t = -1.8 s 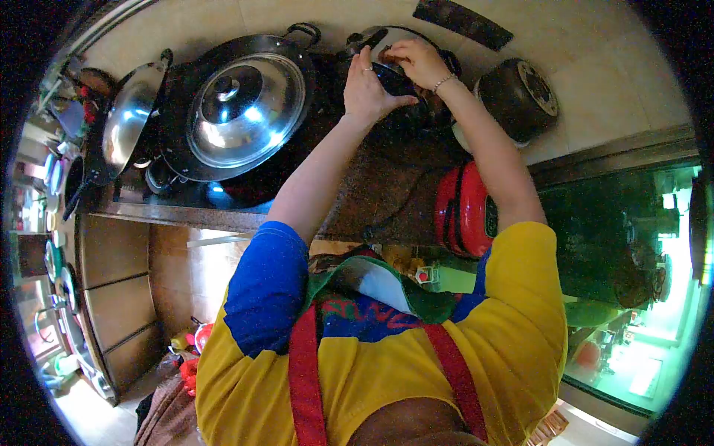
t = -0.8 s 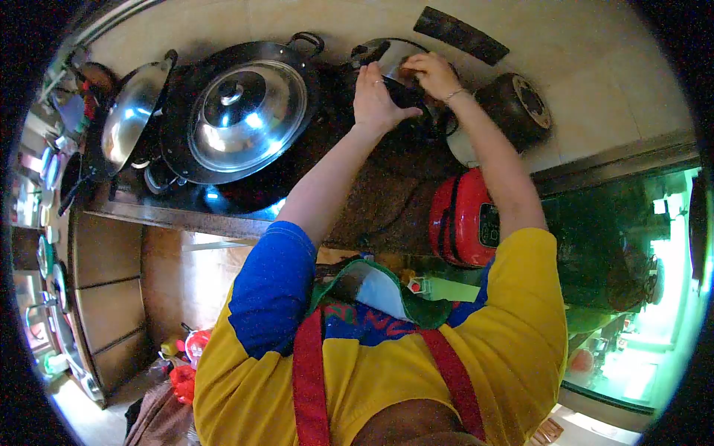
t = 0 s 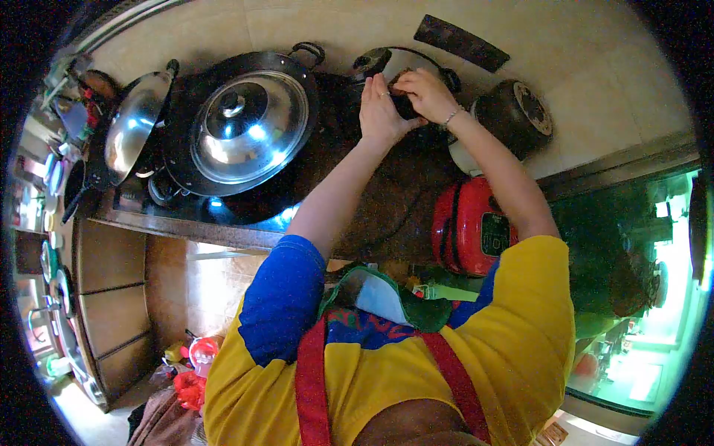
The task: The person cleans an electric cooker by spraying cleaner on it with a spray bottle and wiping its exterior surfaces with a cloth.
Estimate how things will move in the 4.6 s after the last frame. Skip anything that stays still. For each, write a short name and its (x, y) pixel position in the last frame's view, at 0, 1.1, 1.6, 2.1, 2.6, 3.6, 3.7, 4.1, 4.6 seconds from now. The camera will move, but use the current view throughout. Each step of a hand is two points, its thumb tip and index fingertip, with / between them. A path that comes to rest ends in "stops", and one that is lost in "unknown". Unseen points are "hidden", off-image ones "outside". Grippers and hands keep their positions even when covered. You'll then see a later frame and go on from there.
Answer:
steel and black electric cooker: (402, 89) (405, 87) (408, 88) (419, 94) (423, 92) stops
brown cleaning cloth: (399, 86) (398, 62) (424, 82) (434, 114) (439, 108) (440, 96) (444, 104) (444, 93) (439, 94)
left hand: (422, 122)/(379, 74) (426, 122)/(384, 76) (426, 119)/(388, 76) (429, 122)/(393, 79) stops
right hand: (411, 89)/(397, 85) (406, 71)/(397, 67) (433, 93)/(426, 83) (441, 123)/(439, 113) (444, 103)/(444, 91) (445, 100)/(444, 89) (448, 94)/(447, 84) (446, 90)/(446, 80) (443, 98)/(444, 87)

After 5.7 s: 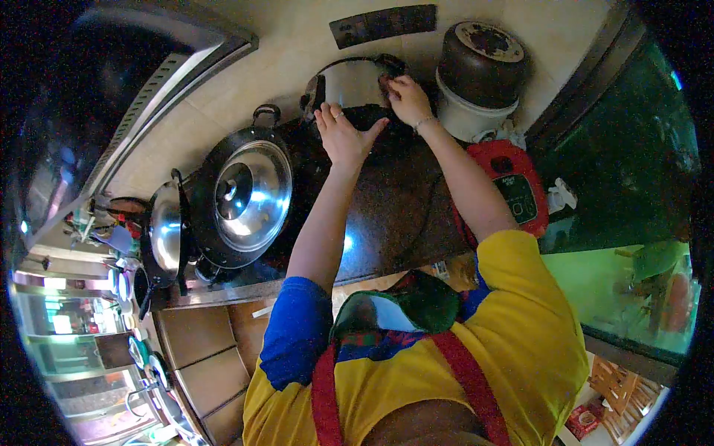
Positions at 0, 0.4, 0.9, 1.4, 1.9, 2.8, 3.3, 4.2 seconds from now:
steel and black electric cooker: (357, 98) (362, 100) (358, 103) (349, 105) (352, 100) (352, 98) (341, 104) (361, 117)
brown cleaning cloth: (388, 89) (404, 119) (398, 121) (360, 92) (406, 102) (389, 83) (339, 84) (396, 103)
left hand: (382, 123)/(330, 104) (384, 126)/(331, 104) (381, 124)/(328, 105) (377, 126)/(322, 106) (377, 123)/(326, 105) (378, 121)/(325, 103) (372, 125)/(324, 106) (370, 152)/(338, 134)
right hand: (389, 90)/(390, 79) (399, 124)/(402, 114) (396, 106)/(399, 103) (371, 92)/(359, 91) (401, 80)/(397, 75) (385, 75)/(382, 68) (342, 84)/(336, 83) (405, 101)/(396, 96)

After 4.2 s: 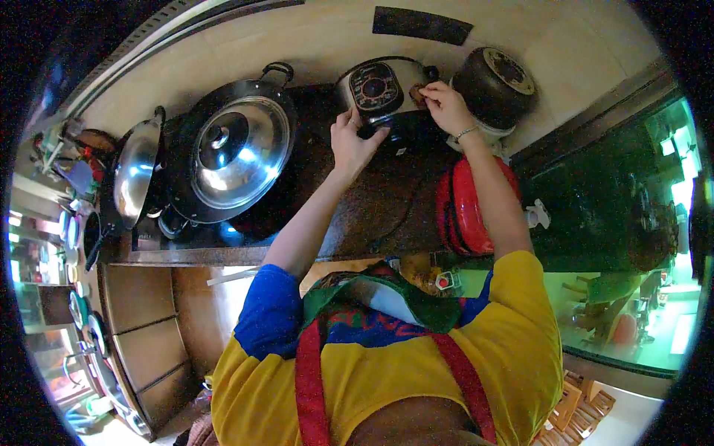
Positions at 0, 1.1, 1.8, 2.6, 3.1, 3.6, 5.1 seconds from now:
steel and black electric cooker: (386, 98) (381, 115) (394, 120) (398, 113) (401, 127) (394, 136) (385, 110)
brown cleaning cloth: (419, 96) (415, 97) (430, 152) (421, 132) (425, 182) (425, 203) (432, 155)
left hand: (385, 133)/(357, 108) (366, 79)/(342, 81) (388, 75)/(355, 75) (361, 96)/(354, 113) (372, 92)/(360, 116) (403, 83)/(375, 80) (359, 138)/(362, 145)
right hand: (429, 97)/(421, 90) (418, 96)/(409, 89) (411, 162)/(418, 147) (409, 132)/(413, 123) (435, 167)/(441, 157) (433, 185)/(436, 177) (422, 139)/(433, 131)

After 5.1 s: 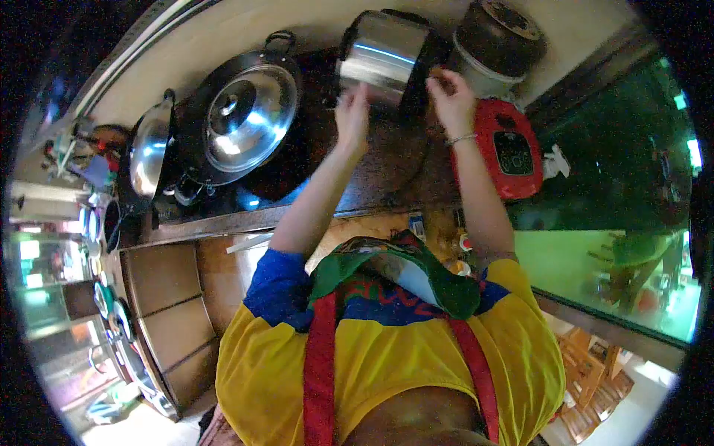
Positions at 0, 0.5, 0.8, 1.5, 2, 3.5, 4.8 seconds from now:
brown cleaning cloth: (438, 95) (413, 146) (425, 135) (335, 171) stops
white spray bottle: (553, 164) (553, 164) (552, 157) (542, 159) (369, 154) (393, 186) (434, 150)
left hand: (362, 84)/(367, 93) (378, 123)/(405, 122) (396, 114)/(417, 114) (403, 129)/(380, 120) (345, 122)/(366, 109) (375, 150)/(393, 151) (417, 107)/(434, 108)
right hand: (426, 80)/(438, 73) (549, 179)/(561, 186) (549, 160)/(558, 147) (543, 128)/(550, 118) (353, 126)/(369, 118) (383, 155)/(391, 152) (428, 114)/(437, 104)

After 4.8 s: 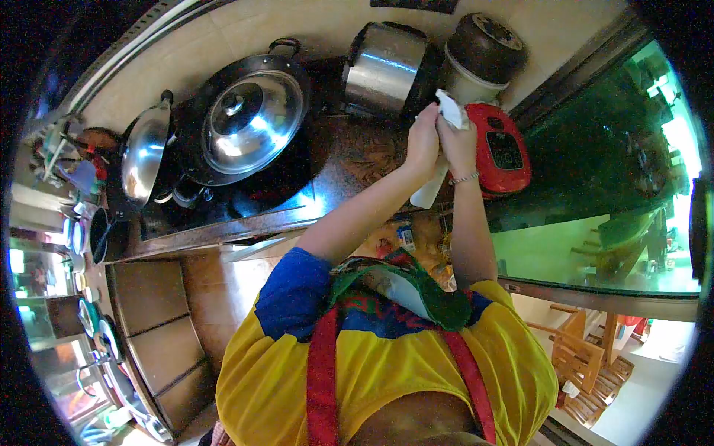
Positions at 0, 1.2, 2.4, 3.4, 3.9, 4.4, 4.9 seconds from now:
steel and black electric cooker: (390, 70) (390, 70) (390, 70) (391, 60) (388, 60) (394, 58) (394, 56)
brown cleaning cloth: (369, 152) (380, 162) (377, 155) (377, 78) (373, 87) (383, 55) (377, 58)
white spray bottle: (441, 145) (542, 163) stops
left hand: (428, 106)/(440, 107) (388, 184)/(387, 180) (356, 133)/(353, 130) (359, 87)/(342, 69) (364, 104)/(355, 85) (379, 72)/(370, 55) (379, 68)/(370, 53)
right hand: (437, 112)/(443, 104) (535, 155)/(540, 153) (400, 157)/(401, 155) (372, 85)/(366, 71) (367, 99)/(357, 81) (391, 50)/(398, 33) (385, 58)/(388, 42)

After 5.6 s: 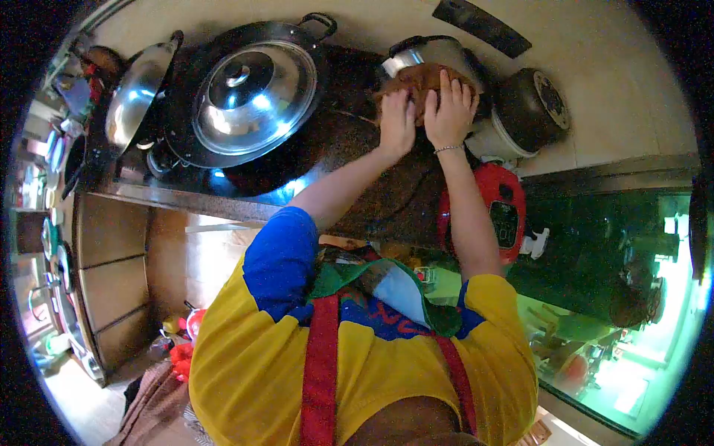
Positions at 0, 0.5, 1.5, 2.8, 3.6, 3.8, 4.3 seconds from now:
steel and black electric cooker: (432, 80) (427, 82) (423, 80) (438, 74) (444, 75) stops
brown cleaning cloth: (424, 89) (421, 93) (418, 94) (427, 73) (449, 74) (450, 73) (455, 68)
left hand: (412, 107)/(405, 91) (415, 113)/(405, 90) (412, 112)/(391, 96) (448, 87)/(449, 62) (458, 59)/(469, 44) (462, 68)/(469, 54) (467, 57)/(472, 47)
right hand: (430, 92)/(445, 73) (435, 95)/(446, 74) (423, 95)/(435, 71) (464, 65)/(470, 57) (472, 80)/(478, 79) (479, 55)/(474, 64) (479, 72)/(482, 75)

